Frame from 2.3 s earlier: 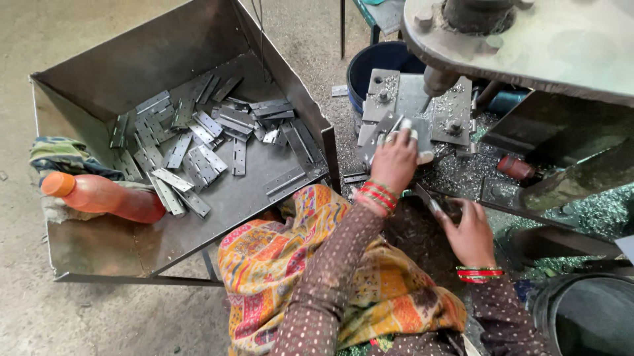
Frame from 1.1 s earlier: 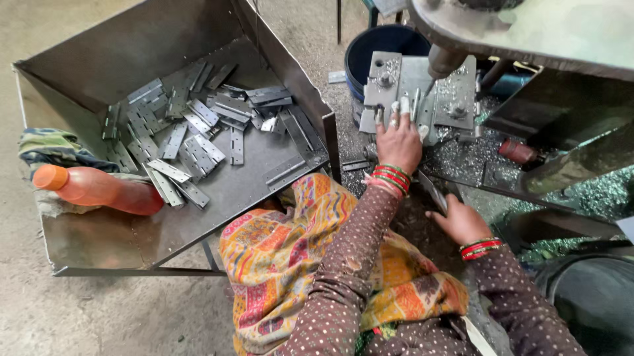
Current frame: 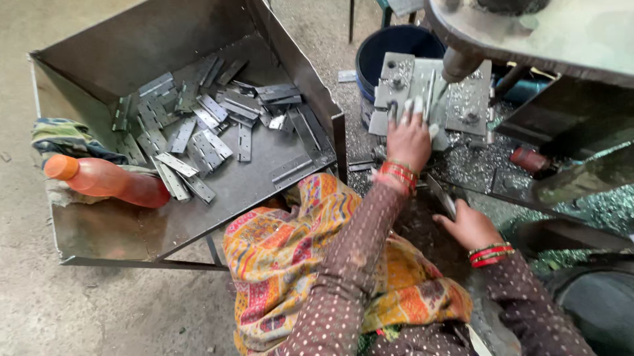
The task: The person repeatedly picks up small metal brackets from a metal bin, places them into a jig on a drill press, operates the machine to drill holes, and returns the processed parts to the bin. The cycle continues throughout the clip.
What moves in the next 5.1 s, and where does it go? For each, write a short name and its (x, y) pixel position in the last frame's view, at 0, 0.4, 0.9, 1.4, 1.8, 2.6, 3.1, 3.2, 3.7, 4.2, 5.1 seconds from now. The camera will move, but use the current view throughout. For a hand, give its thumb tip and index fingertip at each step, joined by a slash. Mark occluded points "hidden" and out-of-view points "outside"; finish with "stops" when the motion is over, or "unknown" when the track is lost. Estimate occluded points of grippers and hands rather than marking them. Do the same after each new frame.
steel lever handle: (444, 200) (438, 209) (435, 211) (478, 207) (493, 206) hidden hidden hidden hidden hidden (460, 223)
steel hinge with holes: (430, 93) (431, 85) (431, 75) stops
steel hinge with holes: (244, 142) (244, 142) (244, 142) (232, 143) (240, 142) (227, 143) (268, 188) (269, 185) (325, 187) (326, 190) (360, 202)
left hand: (423, 129)/(420, 122) (421, 132)/(419, 122) (412, 131)/(407, 120) (263, 148)/(249, 140) (253, 153)/(244, 146) (253, 154)/(239, 149) (282, 193)/(270, 186) (285, 196)/(274, 191) (326, 202)/(319, 192) (318, 199)/(308, 188) (358, 233)/(362, 215)
right hand: (438, 220)/(459, 215) (431, 226)/(450, 220) (427, 227)/(442, 220) (484, 195)/(497, 191) (489, 191)/(503, 188) unknown

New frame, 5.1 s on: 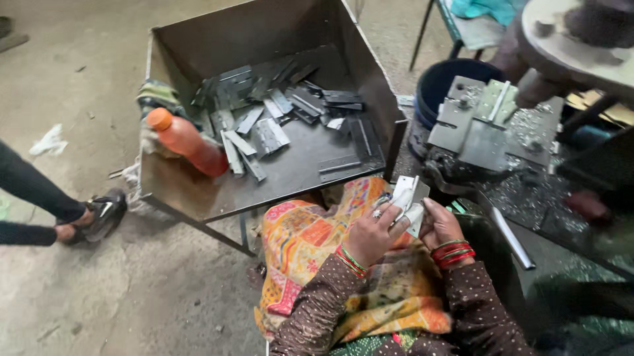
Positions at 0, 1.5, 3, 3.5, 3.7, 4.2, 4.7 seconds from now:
steel lever handle: (510, 237) (486, 234) (481, 235) (520, 229) (520, 229) (520, 229) (501, 223)
steel hinge with holes: (409, 203) (487, 135) (497, 105) (491, 139) stops
left hand: (402, 230)/(411, 213) (476, 163)/(473, 155) (480, 139)/(479, 134) (475, 187)/(470, 161) (474, 183)/(471, 157) (462, 195)/(459, 164) (467, 171)/(470, 158)
right hand: (427, 199)/(415, 195) (474, 253)/(495, 256) (469, 250)/(487, 249) outside outside outside (486, 236)/(508, 215)

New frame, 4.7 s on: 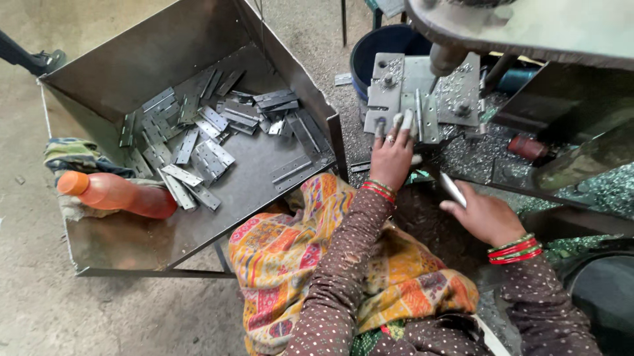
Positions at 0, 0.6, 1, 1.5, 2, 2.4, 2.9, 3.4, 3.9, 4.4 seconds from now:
steel lever handle: (453, 190) (447, 188) (448, 188) (449, 189) (442, 198) (436, 207) (437, 208) (436, 208) (474, 191) (503, 200)
steel hinge with holes: (419, 116) (396, 108) (402, 108) (421, 113) (418, 106) (418, 98) (422, 87) (422, 73) hidden hidden
left hand: (409, 149)/(409, 135) (426, 115)/(421, 113) (399, 117)/(386, 96) (422, 146)/(415, 132) (416, 134)/(410, 123) (417, 131)/(410, 124) (417, 125)/(415, 118) (419, 119)/(416, 114) (281, 166)/(267, 155) (218, 169)/(206, 165)
right hand: (442, 208)/(457, 180) (445, 211)/(459, 188) (443, 215)/(467, 199) (442, 203)/(467, 200) (438, 218)/(457, 216) (432, 224)/(448, 223) (432, 225)/(448, 222) (431, 223)/(447, 223) (463, 201)/(485, 188) (482, 205)/(503, 194)

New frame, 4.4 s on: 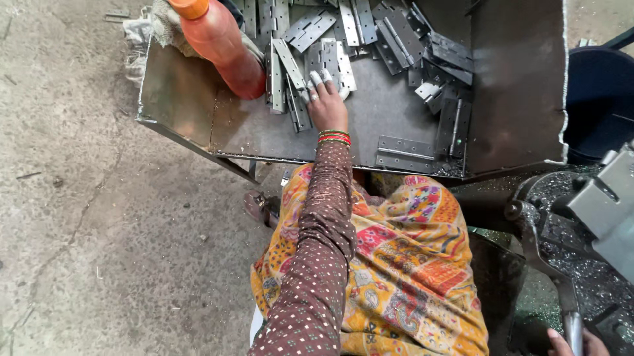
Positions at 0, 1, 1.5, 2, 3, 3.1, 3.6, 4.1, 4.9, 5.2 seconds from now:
steel lever handle: (573, 331) (551, 308) (544, 306) (540, 300) (524, 288) (536, 289) (532, 289) (531, 290) (543, 303) (543, 296)
steel hinge with holes: (332, 67) (428, 134) (621, 237) outside (629, 221) outside outside outside (615, 261) outside
left hand: (332, 86)/(323, 72) (404, 159)/(398, 137) (558, 253)/(558, 226) (608, 256)/(605, 235) (593, 245)/(597, 224) (601, 238)/(602, 217) (603, 231)/(604, 216) (609, 216)/(615, 205) (583, 274)/(600, 261) outside
right hand: (549, 321)/(577, 326) (534, 314)/(551, 311) (531, 310)/(551, 308) (524, 311)/(547, 309) (502, 301)/(526, 306) (512, 302)/(535, 309) (509, 302)/(530, 310) (508, 304)/(529, 314) (524, 308)/(539, 319) (522, 308)/(542, 319)

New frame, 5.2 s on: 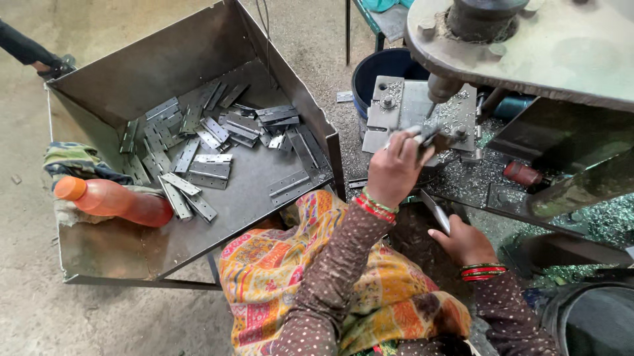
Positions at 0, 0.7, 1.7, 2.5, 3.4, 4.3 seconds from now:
steel lever handle: (438, 214) (441, 217) (432, 227) (444, 216) (481, 220) (452, 221)
steel hinge with holes: (421, 139) (417, 141) (416, 119) (420, 103) hidden (419, 88)
steel hinge with holes: (210, 170) (210, 170) (210, 170) (210, 170) (198, 171) (252, 156)
left hand: (425, 153)/(412, 146) (411, 167)/(406, 150) (416, 150)/(408, 141) (414, 144)/(412, 137) (255, 169)/(224, 161) (248, 185)/(241, 173)
right hand: (431, 231)/(453, 229) (433, 234)/(455, 231) (426, 243)/(442, 241) (435, 235)/(457, 231) (463, 235)/(486, 226) (442, 234)/(462, 232)

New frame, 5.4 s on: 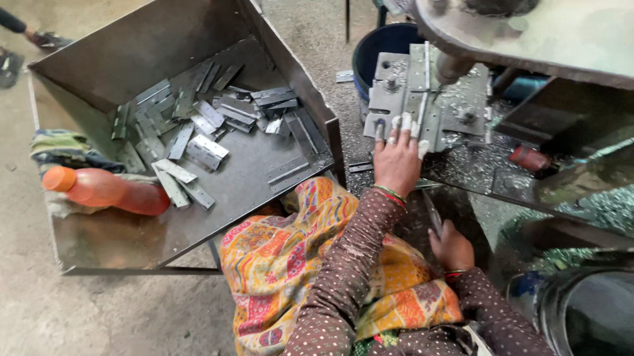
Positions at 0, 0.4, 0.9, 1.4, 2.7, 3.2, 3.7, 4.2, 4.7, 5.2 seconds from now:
steel lever handle: (434, 216) (439, 208) (441, 205) (442, 205) (441, 204) (443, 203) (440, 202) stops
steel hinge with holes: (421, 117) (422, 103) (426, 88) (425, 79) (413, 126) (425, 121) (423, 121) (422, 114) (421, 105) (424, 92)
left hand: (418, 150)/(411, 137) (417, 133)/(413, 124) (419, 128)/(416, 123) (416, 115)/(414, 113) (417, 137)/(407, 120) (420, 147)/(417, 139) (416, 144)/(414, 136) (414, 141)/(413, 134) (415, 139)/(414, 127) (416, 136)/(416, 130)
right hand: (429, 232)/(444, 231) (435, 227)/(452, 226) (435, 226)/(455, 226) (436, 225)/(456, 224) (433, 220)/(455, 218) (436, 224)/(457, 221) (434, 224)/(455, 222) stops

